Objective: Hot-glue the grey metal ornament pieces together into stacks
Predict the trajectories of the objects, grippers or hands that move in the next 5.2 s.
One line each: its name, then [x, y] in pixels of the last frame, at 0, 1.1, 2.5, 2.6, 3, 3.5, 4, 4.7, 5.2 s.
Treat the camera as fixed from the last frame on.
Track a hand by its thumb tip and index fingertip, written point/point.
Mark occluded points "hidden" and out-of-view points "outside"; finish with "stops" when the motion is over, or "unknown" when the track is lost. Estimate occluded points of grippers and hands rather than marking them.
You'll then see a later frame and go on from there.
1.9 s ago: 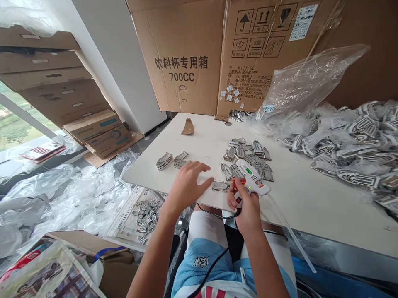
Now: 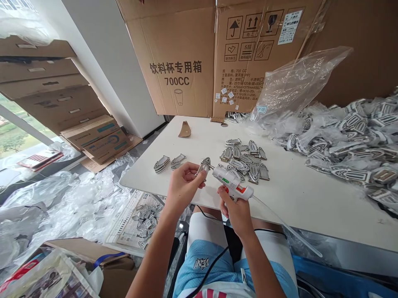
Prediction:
grey metal ornament piece: [204, 167] [199, 162] [201, 173] [201, 173] [202, 174] [200, 171] [189, 164] [159, 156] [160, 159]
left hand: [209, 170]/[204, 174] [202, 165]/[199, 166] [205, 169]/[196, 160] [205, 169]/[196, 160] [205, 170]/[197, 160] [203, 172]/[201, 161] [190, 162]/[188, 157] [165, 159]/[162, 151] [164, 159]/[160, 152]

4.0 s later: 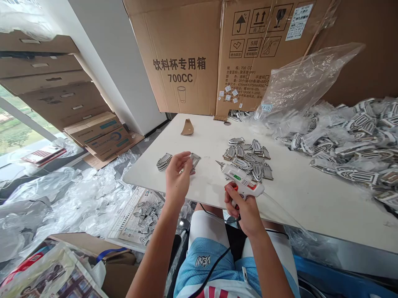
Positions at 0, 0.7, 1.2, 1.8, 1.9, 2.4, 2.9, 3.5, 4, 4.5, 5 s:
white hot glue gun: [243, 180] [238, 179] [236, 178] [237, 178] [237, 178] [259, 180] stops
grey metal ornament piece: [193, 161] [163, 153] [163, 156] stops
left hand: [194, 159]/[192, 155] [169, 156]/[165, 148] [167, 157]/[163, 150] [168, 158]/[164, 151] [168, 158]/[163, 151] [218, 169]/[217, 163] [226, 179]/[224, 163] [225, 176]/[221, 164] [222, 211]/[225, 203] [220, 172]/[224, 176] [221, 172]/[225, 174]
right hand: [227, 186]/[227, 192] [224, 185]/[224, 191] [224, 183]/[224, 190] [224, 183]/[224, 188] [225, 182]/[224, 188] [243, 177]/[241, 184] [241, 176]/[239, 185] [240, 176]/[238, 185] [242, 176]/[241, 182] stops

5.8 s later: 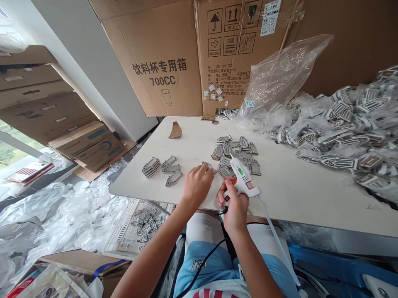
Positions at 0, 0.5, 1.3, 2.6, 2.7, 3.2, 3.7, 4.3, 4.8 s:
white hot glue gun: [243, 177] [243, 177] [235, 176] [225, 183] [225, 183] [226, 183] [226, 183] [225, 182] [222, 183]
grey metal ornament piece: [209, 167] [209, 168] [205, 175] [193, 169] [194, 169] [194, 171] [194, 171] [189, 170] [187, 168]
left hand: [208, 172]/[211, 178] [205, 167]/[209, 162] [209, 174]/[206, 172] [199, 167]/[196, 164] [199, 167]/[196, 164] [199, 168]/[195, 165] [198, 169]/[194, 165] [193, 170]/[197, 167] [191, 168]/[191, 165]
right hand: [227, 178]/[226, 183] [227, 178]/[226, 183] [220, 180]/[221, 185] [210, 188]/[212, 194] [210, 188]/[212, 195] [210, 187]/[211, 196] [211, 187]/[211, 193] [210, 186]/[210, 192] [208, 189]/[210, 192]

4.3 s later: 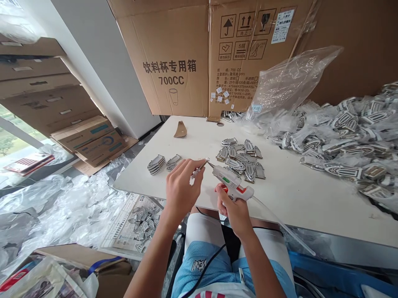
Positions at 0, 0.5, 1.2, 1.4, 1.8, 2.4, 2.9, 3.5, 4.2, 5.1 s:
grey metal ornament piece: [200, 167] [196, 165] [191, 167] [192, 167] [197, 166] [199, 169] [198, 169] [190, 162] [172, 161] [172, 169]
left hand: [203, 168]/[207, 165] [200, 166]/[200, 163] [198, 164]/[195, 160] [197, 163]/[192, 160] [200, 168]/[198, 160] [201, 169]/[200, 167] [199, 170]/[199, 167] [193, 164]/[190, 161] [179, 163]/[174, 156] [180, 171]/[177, 165]

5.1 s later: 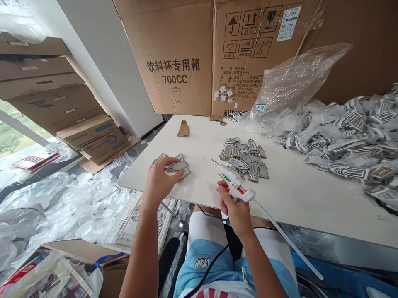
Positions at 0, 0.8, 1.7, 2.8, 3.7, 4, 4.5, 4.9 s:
white hot glue gun: [234, 182] [234, 182] [235, 183] [268, 194] [263, 186] [257, 185] [241, 188] [234, 189]
grey metal ornament piece: [177, 166] [182, 171] [186, 176] [183, 178] [183, 178] [183, 178] hidden hidden
grey metal ornament piece: hidden hidden hidden [234, 175] [219, 191] [212, 183] [205, 162] [207, 161]
left hand: [184, 169]/[180, 163] [184, 175]/[181, 171] [187, 181]/[188, 175] [217, 185]/[223, 176] [222, 193]/[222, 189] [216, 184]/[214, 179] [206, 161]/[202, 161] [208, 164]/[203, 159]
right hand: [220, 186]/[217, 186] [220, 186]/[217, 188] [220, 186]/[218, 189] [246, 186]/[243, 191] [242, 183]/[241, 185] [237, 184]/[236, 186] [226, 188]/[223, 193] [219, 190]/[222, 198]

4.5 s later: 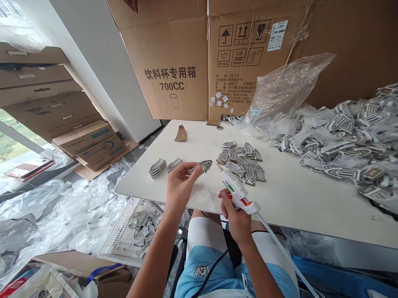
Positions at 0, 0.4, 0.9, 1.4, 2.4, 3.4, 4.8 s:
left hand: [204, 166]/[199, 166] [205, 169]/[201, 164] [206, 171]/[202, 165] [203, 171]/[205, 167] [203, 168]/[200, 164] [205, 168]/[201, 167] [209, 171]/[205, 170]

